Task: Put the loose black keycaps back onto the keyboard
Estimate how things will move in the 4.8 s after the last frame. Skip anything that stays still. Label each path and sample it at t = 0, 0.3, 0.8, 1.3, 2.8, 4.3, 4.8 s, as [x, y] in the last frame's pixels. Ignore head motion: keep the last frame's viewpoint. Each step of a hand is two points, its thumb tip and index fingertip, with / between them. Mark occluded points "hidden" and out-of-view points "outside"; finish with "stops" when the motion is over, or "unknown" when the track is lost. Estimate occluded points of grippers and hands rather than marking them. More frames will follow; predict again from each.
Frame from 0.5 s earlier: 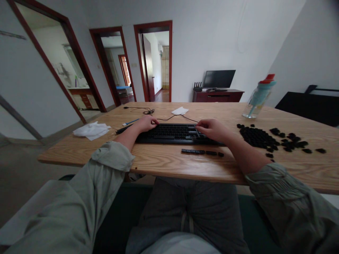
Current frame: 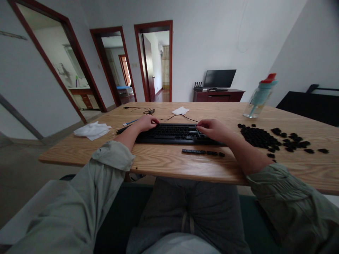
black keycap: [184, 151] [184, 151] [184, 151] [184, 151] [183, 150] [161, 124] [160, 124]
left hand: [155, 124]/[159, 124] [156, 125]/[159, 124] [156, 125]/[159, 125] [155, 127]/[160, 126] [183, 154]/[184, 149] [161, 126]/[163, 125] [159, 126]/[163, 125]

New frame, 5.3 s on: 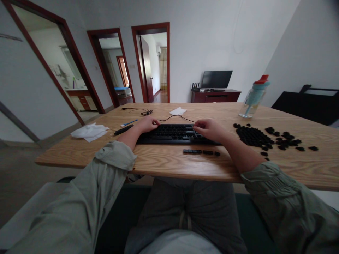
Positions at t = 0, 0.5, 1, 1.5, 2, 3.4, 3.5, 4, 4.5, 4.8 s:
right hand: [194, 128]/[194, 131] [194, 128]/[195, 132] [193, 128]/[194, 132] [194, 128]/[194, 131] [194, 128]/[195, 132] [193, 129]/[194, 132] [193, 129]/[194, 132] [194, 129]/[194, 132] [193, 129]/[194, 132] [187, 128]/[186, 129]

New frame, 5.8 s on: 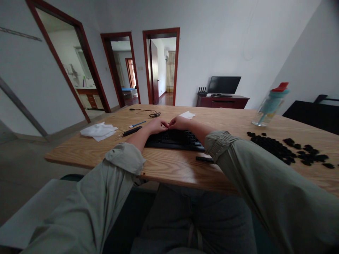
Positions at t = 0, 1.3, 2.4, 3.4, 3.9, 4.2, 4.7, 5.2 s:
left hand: [167, 130]/[168, 129] [163, 127]/[165, 127] [160, 127]/[165, 126] [161, 128]/[166, 127] [163, 130]/[169, 129] [163, 131]/[169, 130] [159, 128]/[164, 126] [159, 128]/[164, 126]

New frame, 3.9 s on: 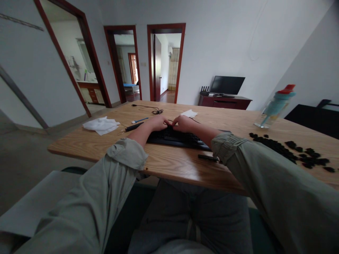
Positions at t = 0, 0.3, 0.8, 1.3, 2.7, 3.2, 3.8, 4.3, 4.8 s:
left hand: [165, 127]/[171, 127] [166, 127]/[171, 128] [161, 125]/[167, 123] [161, 125]/[167, 123] [163, 127]/[170, 126] [164, 128]/[170, 126] [165, 126]/[170, 125] [167, 127]/[172, 127] [172, 129]/[177, 128]
right hand: [175, 128]/[172, 127] [175, 129]/[171, 127] [174, 126]/[172, 126] [174, 127]/[171, 125] [174, 128]/[170, 126] [176, 130]/[171, 128] [187, 118]/[181, 114] [223, 119]/[217, 116] [219, 123]/[214, 121]

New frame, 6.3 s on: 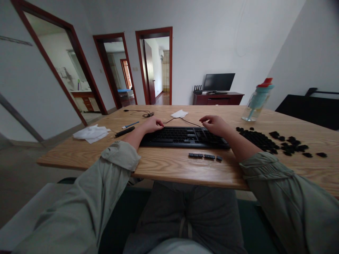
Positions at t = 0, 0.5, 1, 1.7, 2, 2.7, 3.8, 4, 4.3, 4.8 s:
black keycap: [191, 155] [191, 155] [191, 155] [191, 155] [191, 155] [191, 154] [167, 127] stops
left hand: [163, 129]/[164, 128] [161, 130]/[165, 129] [158, 130]/[164, 128] [158, 129]/[165, 129] [158, 127]/[164, 128] [191, 159]/[193, 157] [166, 128]/[167, 128] [166, 128]/[167, 128] [165, 129]/[167, 129] [161, 129]/[167, 128]

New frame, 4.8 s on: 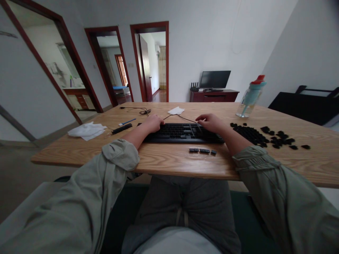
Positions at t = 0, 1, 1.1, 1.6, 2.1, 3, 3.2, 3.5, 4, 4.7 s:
black keycap: [191, 150] [191, 150] [191, 150] [191, 150] [186, 136] [167, 125] stops
left hand: [158, 125]/[164, 125] [158, 125]/[165, 124] [159, 126]/[165, 125] [186, 140]/[187, 138] [182, 137]/[185, 136] [166, 125]/[168, 125] stops

